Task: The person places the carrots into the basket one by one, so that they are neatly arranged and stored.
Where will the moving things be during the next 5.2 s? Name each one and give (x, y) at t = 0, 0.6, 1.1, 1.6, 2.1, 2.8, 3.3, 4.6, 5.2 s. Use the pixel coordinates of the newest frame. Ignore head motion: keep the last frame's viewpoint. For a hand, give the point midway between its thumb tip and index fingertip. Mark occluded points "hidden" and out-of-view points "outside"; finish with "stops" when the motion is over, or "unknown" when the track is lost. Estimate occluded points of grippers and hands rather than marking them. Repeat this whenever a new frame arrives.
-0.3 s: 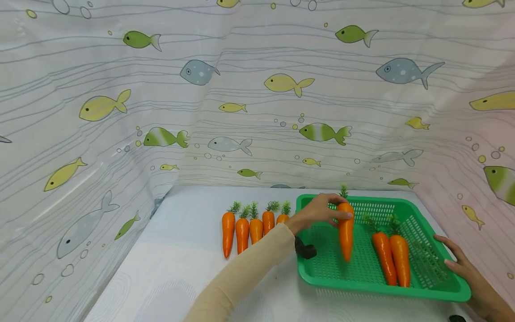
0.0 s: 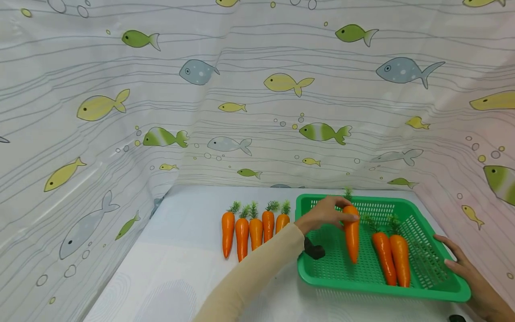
orange carrot with green top: (352, 233) (367, 244) (370, 253) (368, 256) stops
left hand: (353, 215) (369, 226) (373, 236) (368, 239) (363, 225) (321, 213) (282, 215) (224, 218) (226, 218)

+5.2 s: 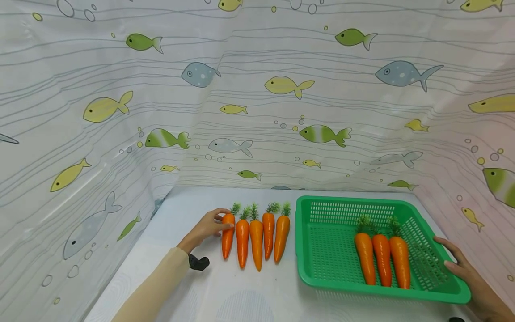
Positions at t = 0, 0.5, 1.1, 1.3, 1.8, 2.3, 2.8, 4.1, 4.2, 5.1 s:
orange carrot with green top: (228, 235) (228, 234) (227, 236) (227, 236) (224, 230) (228, 226) (234, 223) (264, 220) (267, 220) (302, 222)
left hand: (227, 219) (227, 218) (227, 221) (226, 221) (222, 214) (226, 210) (233, 207) (261, 203) (264, 203) (299, 203)

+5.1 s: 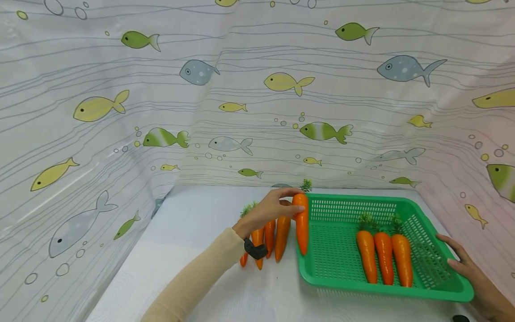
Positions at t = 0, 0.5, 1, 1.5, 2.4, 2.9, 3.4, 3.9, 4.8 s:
orange carrot with green top: (302, 223) (321, 227) (336, 231) (349, 235) (353, 250) (354, 253) (350, 254) stops
left hand: (300, 202) (319, 207) (336, 212) (349, 217) (354, 235) (354, 238) (350, 235) (339, 215) (281, 205)

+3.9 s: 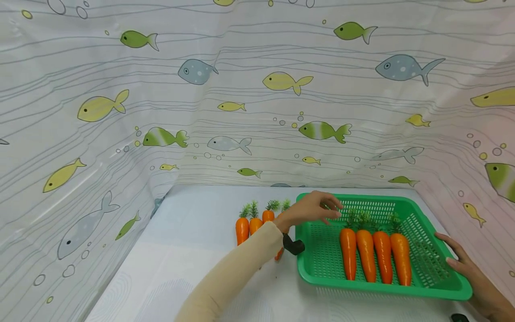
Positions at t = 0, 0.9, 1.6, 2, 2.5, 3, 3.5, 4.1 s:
left hand: (337, 214) (279, 204) (248, 212) (241, 214) (242, 219) (241, 221) (242, 224) (239, 219)

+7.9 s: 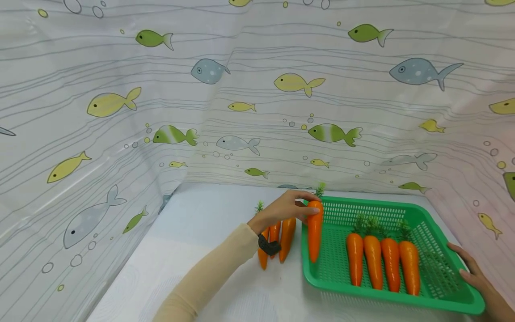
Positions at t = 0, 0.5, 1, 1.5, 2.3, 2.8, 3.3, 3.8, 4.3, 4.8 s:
orange carrot with green top: (315, 230) (328, 232) (335, 241) (339, 244) (342, 256) stops
left hand: (316, 209) (329, 211) (336, 222) (341, 225) (340, 237) (343, 235) (330, 215) (297, 207) (274, 206) (259, 213)

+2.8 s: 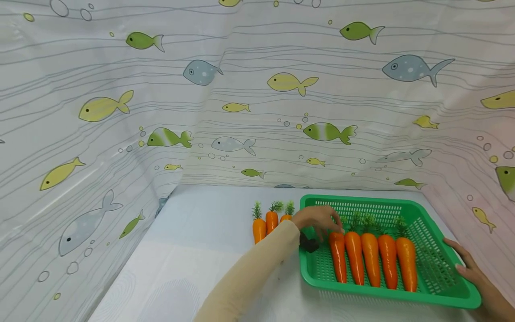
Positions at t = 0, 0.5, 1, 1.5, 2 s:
left hand: (340, 233) (326, 214) (293, 207) (270, 207) (256, 214)

